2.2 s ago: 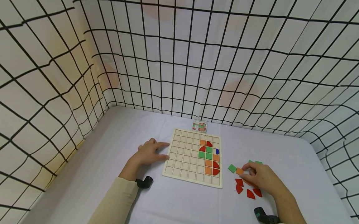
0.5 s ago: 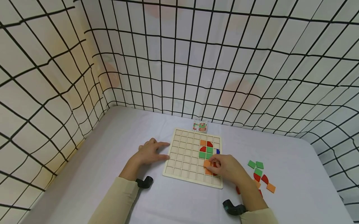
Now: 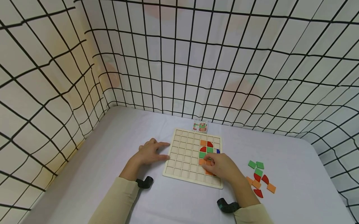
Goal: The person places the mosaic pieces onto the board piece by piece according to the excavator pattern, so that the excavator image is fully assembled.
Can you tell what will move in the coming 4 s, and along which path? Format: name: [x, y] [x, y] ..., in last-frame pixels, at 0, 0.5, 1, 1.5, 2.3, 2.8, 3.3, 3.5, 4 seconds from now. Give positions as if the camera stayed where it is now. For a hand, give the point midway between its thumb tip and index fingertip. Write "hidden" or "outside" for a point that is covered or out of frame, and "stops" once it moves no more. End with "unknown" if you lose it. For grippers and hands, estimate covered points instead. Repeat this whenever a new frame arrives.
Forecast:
orange square tile: [249, 180] [249, 181] [249, 181] [249, 181] [248, 180] [241, 176] [229, 171] [222, 170] [211, 170]
right hand: [205, 163] [211, 164] [234, 169] [248, 181] [251, 183] [244, 180] [232, 174] [226, 173] [215, 172]

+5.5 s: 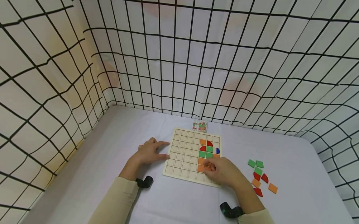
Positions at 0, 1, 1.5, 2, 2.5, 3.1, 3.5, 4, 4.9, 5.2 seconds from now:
red quarter-circle tile: [257, 177] [257, 177] [257, 176] [255, 175] [247, 172] [247, 173] [241, 167] [224, 158] [202, 145] [198, 141]
right hand: [206, 168] [249, 169] [261, 175] [258, 178] [250, 173] [250, 174] [243, 169] [226, 160] [204, 146] [202, 142]

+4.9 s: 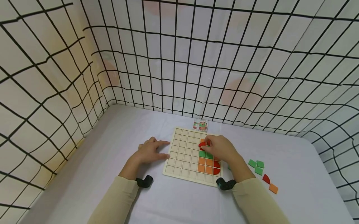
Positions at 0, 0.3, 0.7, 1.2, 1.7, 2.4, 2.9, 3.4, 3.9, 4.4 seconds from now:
red quarter-circle tile: [203, 144] [199, 141] stops
green square tile: [232, 168] [232, 168] [232, 168] [232, 168] [232, 168] [232, 168] [232, 167] [231, 166] [227, 163] [213, 155]
right hand: [205, 146] [202, 142] [200, 141] [200, 141] [207, 141] [230, 154] [235, 170] [236, 169] [230, 165] [217, 157]

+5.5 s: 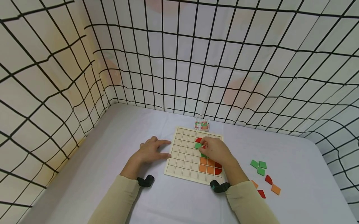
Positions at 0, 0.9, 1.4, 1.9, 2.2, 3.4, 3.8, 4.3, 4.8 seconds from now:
green square tile: [255, 164] [255, 164] [255, 164] hidden hidden [254, 163] [254, 162] [249, 160] [234, 157]
right hand: [202, 147] [202, 146] [212, 149] [233, 153] [248, 157] [258, 165] [259, 165] [253, 162] [238, 160]

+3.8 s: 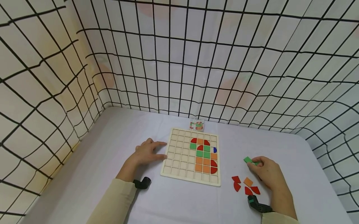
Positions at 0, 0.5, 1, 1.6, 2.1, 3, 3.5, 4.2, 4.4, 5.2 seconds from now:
green square tile: [248, 160] [243, 158] [228, 155] [208, 156] [194, 152] stops
red quarter-circle tile: [236, 179] [236, 179] [236, 179] [236, 179] [236, 179] [236, 179] [236, 179] [236, 179] [236, 179] [230, 174]
right hand: [252, 162] [247, 159] [232, 159] [212, 159] [198, 153] [197, 152] [210, 155] [235, 173] [239, 178] [233, 178]

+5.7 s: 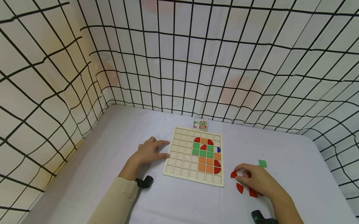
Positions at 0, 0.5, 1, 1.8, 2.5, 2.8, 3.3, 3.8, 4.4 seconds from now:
red quarter-circle tile: [234, 174] [231, 171] [217, 164] [197, 160] stops
right hand: [236, 176] [233, 173] [220, 165] [200, 161] [199, 160] [209, 162] [229, 172] [240, 188] [242, 190]

